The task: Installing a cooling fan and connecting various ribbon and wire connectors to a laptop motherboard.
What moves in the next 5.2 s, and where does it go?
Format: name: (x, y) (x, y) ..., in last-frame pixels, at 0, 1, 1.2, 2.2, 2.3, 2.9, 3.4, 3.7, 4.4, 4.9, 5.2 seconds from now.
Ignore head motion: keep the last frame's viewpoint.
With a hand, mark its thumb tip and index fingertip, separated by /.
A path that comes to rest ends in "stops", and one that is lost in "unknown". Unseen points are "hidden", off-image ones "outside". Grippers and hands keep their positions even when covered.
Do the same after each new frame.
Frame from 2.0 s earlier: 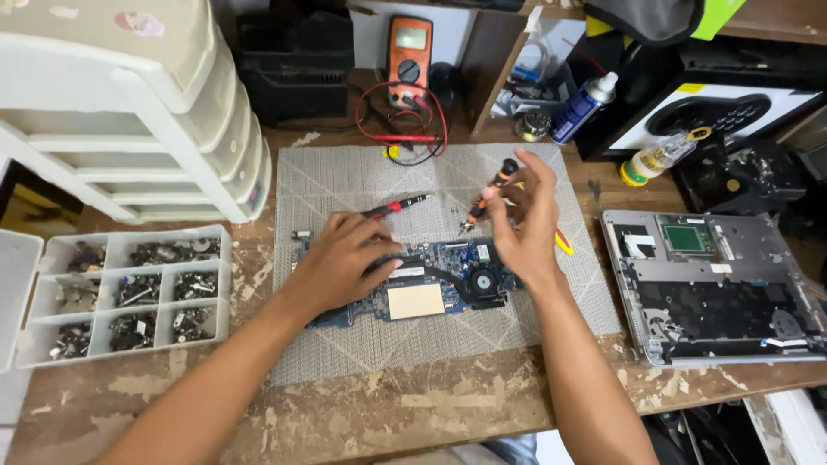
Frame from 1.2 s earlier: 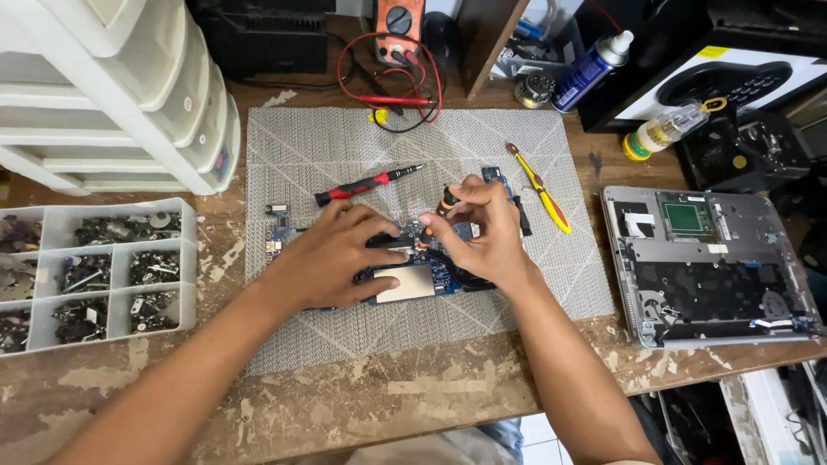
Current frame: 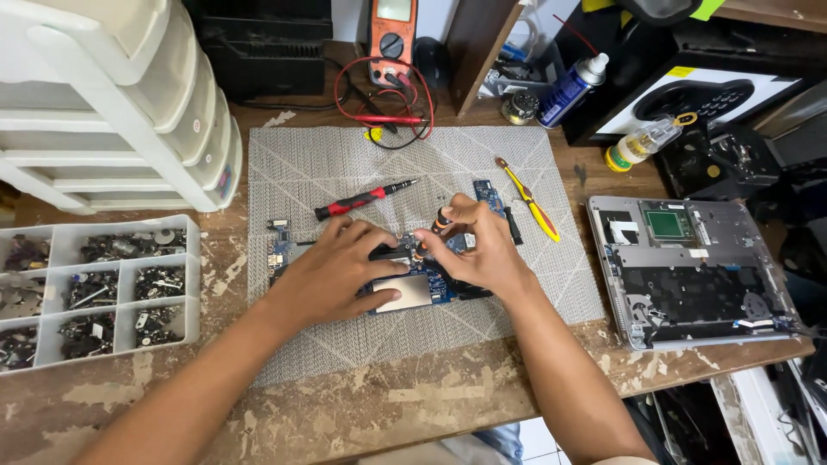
orange and black precision screwdriver: (433, 232) (432, 247) (431, 250) (436, 246) (435, 246) (434, 250) (432, 250) (431, 249) stops
left hand: (396, 297)/(394, 279) (394, 281)/(393, 274) (393, 278)/(391, 274) (396, 279)/(397, 272) (396, 280)/(397, 273) (397, 280)/(403, 262) (395, 280)/(396, 268) (394, 279)/(397, 268) unknown
right hand: (424, 235)/(446, 219) (427, 258)/(439, 234) (424, 262)/(438, 236) (432, 258)/(450, 226) (432, 258)/(449, 226) (428, 262)/(448, 233) (424, 263)/(439, 233) (421, 263)/(439, 238) (428, 260)/(442, 225) stops

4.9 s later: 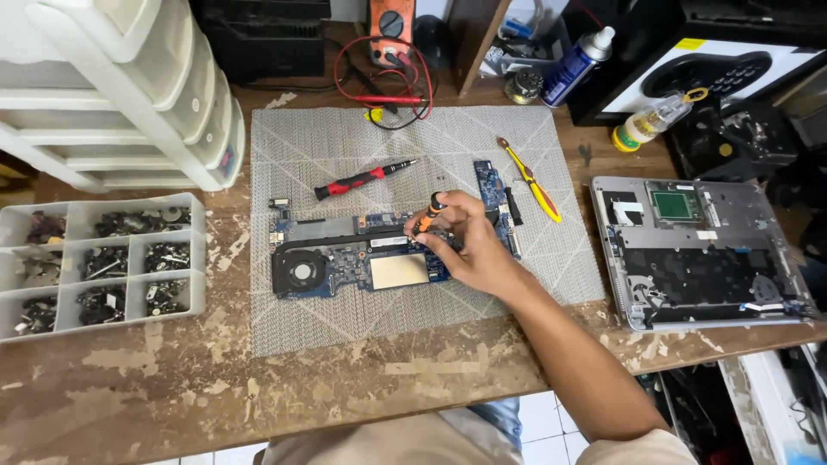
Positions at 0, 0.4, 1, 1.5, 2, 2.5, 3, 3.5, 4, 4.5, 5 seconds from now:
orange and black precision screwdriver: (425, 222) (422, 224) (423, 226) (426, 220) (469, 172) (517, 170) (515, 178) (516, 177) (514, 185) stops
small black cleaning tool: (513, 207) (513, 207) (513, 207) (513, 207) (513, 207) (513, 207) (513, 207) (513, 207) (514, 206) (483, 205) (425, 234)
left hand: (323, 423)/outside (274, 365)/(275, 408) (385, 239)/(388, 241) (383, 240)/(386, 244) (386, 253)/(391, 253) (386, 257)/(398, 256) (387, 256)/(397, 255) (390, 258)/(402, 251) (374, 244)/(403, 199) (352, 238)/(395, 194) (345, 221)/(387, 191)
right hand: (421, 237)/(435, 199) (420, 240)/(434, 202) (415, 242)/(430, 206) (420, 238)/(440, 198) (473, 189)/(504, 142) (508, 189)/(512, 162) (511, 198)/(515, 174) (521, 186)/(516, 166) (511, 216)/(507, 200) (472, 212)/(470, 193) (425, 244)/(404, 225)

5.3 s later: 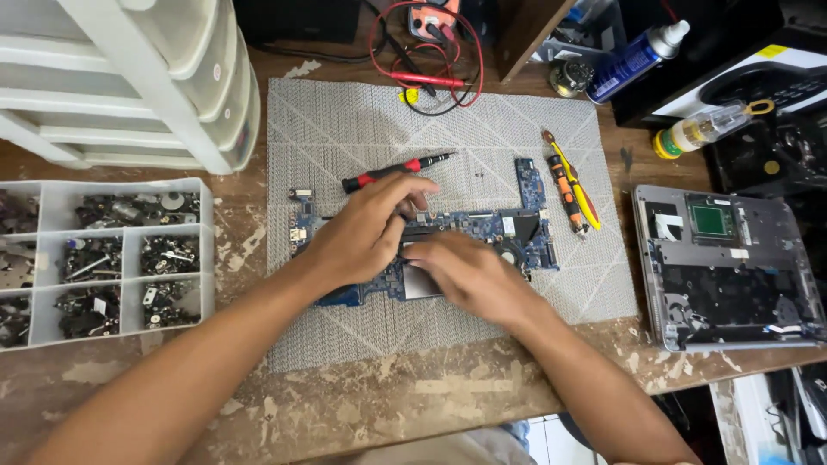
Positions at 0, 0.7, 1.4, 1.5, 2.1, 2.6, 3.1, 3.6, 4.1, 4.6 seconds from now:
yellow-handled brush: (574, 180) (574, 180) (571, 171) (569, 173) (483, 227) (481, 221) (465, 222) (490, 213) (465, 225) (477, 223)
left hand: (390, 218)/(438, 190) (383, 212)/(434, 185) (398, 217)/(439, 205) (400, 215)/(440, 204) (391, 211)/(428, 181) (386, 214)/(427, 188) (387, 214)/(428, 189) (408, 226)/(414, 213) (426, 268)/(419, 229) (430, 296)/(427, 219)
right hand: (428, 265)/(402, 256) (433, 237)/(411, 226) (571, 172)/(572, 170) (566, 179)/(568, 174) (485, 228)/(484, 229) (471, 224)/(478, 230) (459, 225)/(464, 231) (487, 212)/(488, 216) (467, 227)/(476, 233) (472, 227)/(485, 227)

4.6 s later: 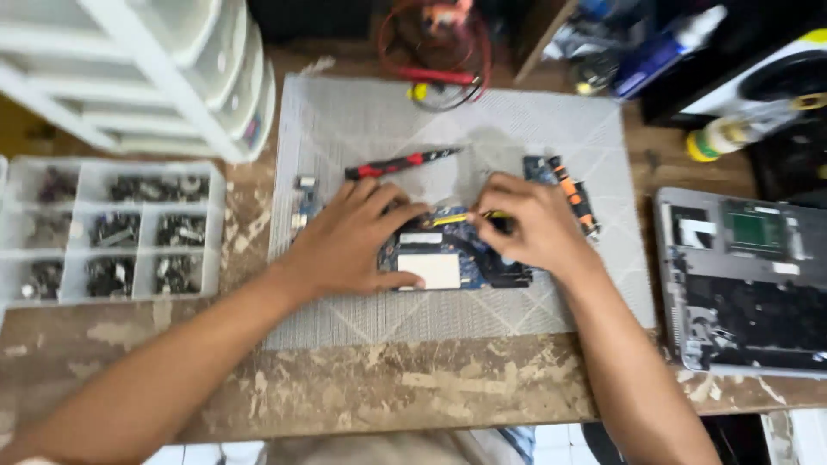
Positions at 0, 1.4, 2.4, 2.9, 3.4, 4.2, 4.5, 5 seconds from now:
yellow-handled brush: (476, 217) (452, 217) (445, 216) (478, 213) (504, 203) (437, 233) (460, 218) (450, 226)
left hand: (420, 287)/(422, 210) (421, 256)/(423, 194) (418, 254)/(420, 197) (416, 254)/(417, 210) (420, 262)/(418, 211) (425, 287)/(423, 208) stops
right hand: (470, 221)/(484, 221) (449, 221)/(460, 227) (445, 217)/(456, 225) (472, 215)/(488, 221) (494, 205)/(509, 215) (432, 236)/(448, 242) (453, 218)/(471, 225) (449, 227)/(467, 236)

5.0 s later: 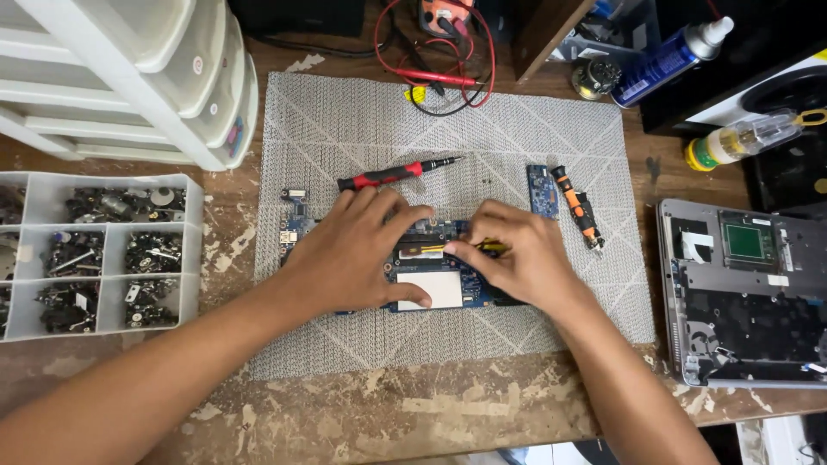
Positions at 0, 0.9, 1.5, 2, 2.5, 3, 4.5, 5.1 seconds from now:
yellow-handled brush: (457, 247) (487, 234) (474, 240) (414, 244) (383, 237) (416, 247) (389, 237) (333, 268)
left hand: (432, 308)/(428, 210) (334, 257)/(345, 242) (276, 238)/(285, 215) (275, 280)/(281, 222) (271, 281)/(278, 220) (273, 283)/(278, 221) (270, 280)/(277, 214) (263, 300)/(285, 211)
right hand: (453, 245)/(473, 254) (477, 227)/(491, 239) (461, 236)/(471, 239) (412, 244)/(410, 249) (383, 237)/(379, 240) (412, 246)/(409, 247) (384, 236)/(392, 241) (331, 273)/(339, 280)

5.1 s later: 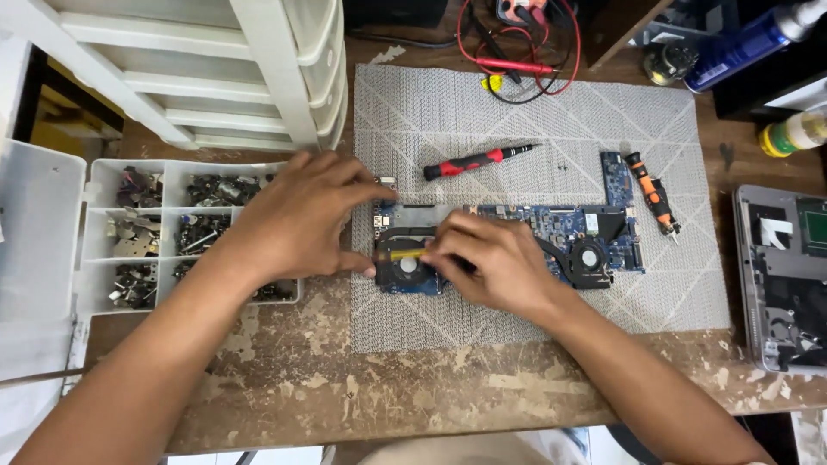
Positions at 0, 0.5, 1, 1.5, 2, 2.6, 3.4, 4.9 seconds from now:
yellow-handled brush: (433, 251) (438, 273) (464, 254) (501, 225) (497, 228) (498, 226) (500, 225) (498, 246)
left hand: (377, 278)/(391, 196) (384, 303)/(390, 202) (391, 270)/(388, 205) (407, 286)/(404, 253) (415, 289)/(413, 264) (415, 293)/(416, 262) (418, 290)/(420, 259) (424, 261)/(431, 246)
right hand: (431, 255)/(438, 262) (436, 278)/(447, 281) (463, 254)/(472, 257) (497, 222)/(506, 226) (494, 226)/(502, 230) (495, 223)/(503, 227) (495, 227)/(493, 219) (493, 246)/(498, 245)

